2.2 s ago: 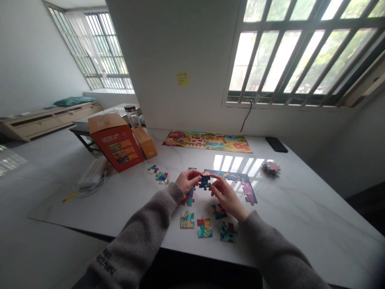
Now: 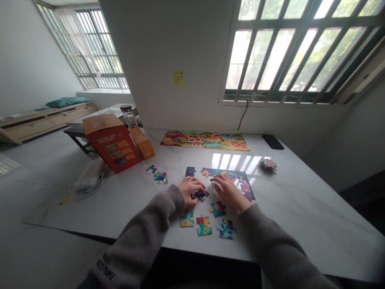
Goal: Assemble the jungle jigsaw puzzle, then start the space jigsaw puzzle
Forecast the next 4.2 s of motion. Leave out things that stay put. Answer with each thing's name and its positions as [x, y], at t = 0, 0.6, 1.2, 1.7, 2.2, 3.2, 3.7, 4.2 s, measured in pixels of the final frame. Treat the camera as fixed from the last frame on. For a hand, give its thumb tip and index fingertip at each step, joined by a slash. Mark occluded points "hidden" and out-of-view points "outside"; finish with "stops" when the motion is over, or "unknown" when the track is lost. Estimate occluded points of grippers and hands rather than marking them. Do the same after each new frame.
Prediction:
dark blue edge puzzle piece: [202, 194] [196, 180] [198, 172] stops
joined space puzzle border section: [229, 173] [229, 173] [229, 173] [229, 173] [229, 173] [229, 173] [219, 172] [218, 172]
left hand: [195, 200]/[205, 195] [192, 185]/[197, 180] [194, 174]/[200, 171] [196, 174]/[201, 172] [196, 178]/[194, 168] [193, 174]/[194, 170] [188, 172]/[189, 169] [187, 171]/[189, 168]
right hand: [216, 185]/[209, 182] [216, 185]/[210, 182] [215, 186]/[209, 184] [215, 186]/[209, 185] [208, 180]/[202, 176] [208, 179]/[202, 172] [246, 180]/[242, 175] [243, 179]/[241, 176]

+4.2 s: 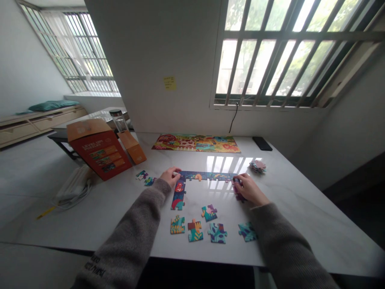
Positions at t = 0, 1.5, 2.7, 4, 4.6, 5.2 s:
blue and green puzzle piece: [150, 181] [161, 180] [194, 188] [195, 184] [194, 186] [195, 187]
left hand: [179, 175]/[181, 172] [169, 185]/[167, 174] [195, 183]/[189, 183] [193, 182]/[189, 180] [193, 183]/[188, 181] [188, 177]/[187, 178]
right hand: [235, 182]/[232, 179] [219, 182]/[213, 179] [202, 189]/[199, 188] [207, 183]/[204, 178] [201, 193]/[198, 177] [201, 193]/[199, 178]

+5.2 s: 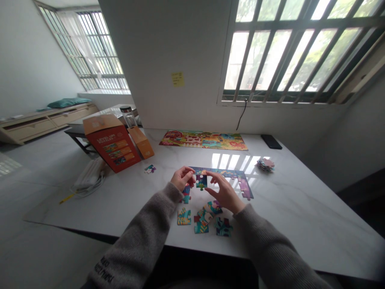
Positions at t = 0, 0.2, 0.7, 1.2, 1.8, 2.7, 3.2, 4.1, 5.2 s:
dark blue edge puzzle piece: [196, 170] [196, 170] [196, 170] [196, 170] [196, 170] [196, 170] [197, 169] [191, 166] [188, 165]
blue and green puzzle piece: [202, 181] [203, 182] [250, 197] [251, 206] [251, 206] [251, 206] [251, 206] [239, 199] [237, 196]
joined space puzzle border section: [219, 172] [219, 172] [219, 172] [219, 172] [219, 172] [219, 172] [217, 172] [209, 169] [205, 167]
left hand: [195, 171]/[194, 173] [195, 172]/[194, 173] [207, 184]/[208, 185] [240, 207]/[247, 201] [242, 209]/[249, 202] [232, 201]/[239, 192] [186, 179]/[185, 170] unknown
right hand: [208, 188]/[206, 173] [209, 187]/[207, 175] [255, 201]/[252, 193] [257, 210]/[252, 203] [258, 210]/[253, 204] [258, 210]/[251, 202] [249, 193]/[246, 181] [235, 185]/[232, 175] [247, 195]/[243, 188]

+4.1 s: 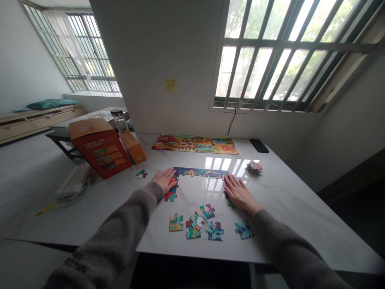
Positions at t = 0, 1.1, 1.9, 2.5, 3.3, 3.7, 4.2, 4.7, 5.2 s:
light teal corner puzzle piece: [244, 230] [244, 230] [243, 229] [233, 217] [229, 208] stops
right hand: [226, 188]/[224, 178] [238, 197]/[233, 191] [250, 230]/[243, 217] [241, 223]/[238, 213] [236, 215]/[233, 206] [236, 216]/[233, 207] [236, 215]/[233, 206] [236, 214]/[232, 206] [236, 215]/[233, 211]

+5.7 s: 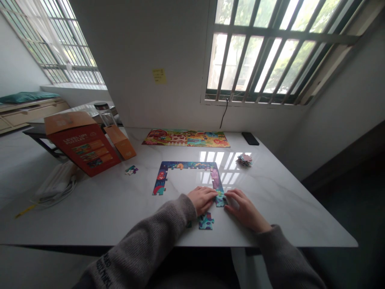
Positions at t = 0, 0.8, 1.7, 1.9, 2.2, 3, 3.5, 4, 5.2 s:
left hand: [213, 203]/[220, 196] [212, 201]/[219, 196] [212, 201]/[218, 196] [213, 201]/[219, 196] [213, 201]/[219, 196] [211, 202]/[219, 196] [209, 181]/[213, 175] [211, 174]/[212, 169] [135, 173]/[132, 166]
right hand: [226, 205]/[224, 197] [226, 205]/[218, 201] [222, 199]/[221, 201] [223, 201]/[223, 204] [224, 201]/[222, 203] [235, 189]/[229, 184] [227, 199]/[217, 188] [225, 194]/[218, 186] [222, 188]/[217, 182]

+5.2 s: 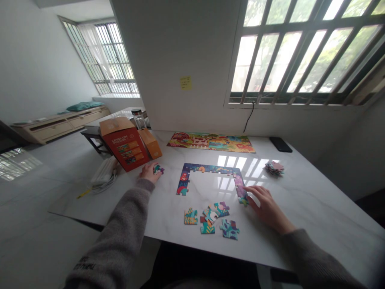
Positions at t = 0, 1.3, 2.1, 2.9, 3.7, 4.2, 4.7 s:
purple, white and teal puzzle piece: [158, 169] [232, 192] [240, 204] [228, 210] [227, 210] [226, 214] hidden
teal and pink puzzle piece: [222, 210] [222, 210] [223, 212] [210, 210] [212, 208] [220, 200] [225, 207]
left hand: [161, 172]/[158, 165] [232, 190]/[227, 183] [227, 218]/[228, 205] [203, 214]/[209, 206] [208, 216]/[215, 203] [220, 202]/[219, 195] [228, 206]/[224, 199]
right hand: [248, 197]/[243, 189] [238, 198]/[236, 186] [242, 210]/[242, 200] [231, 215]/[230, 210] [231, 217]/[228, 208] [230, 210]/[228, 195] [225, 214]/[225, 196]

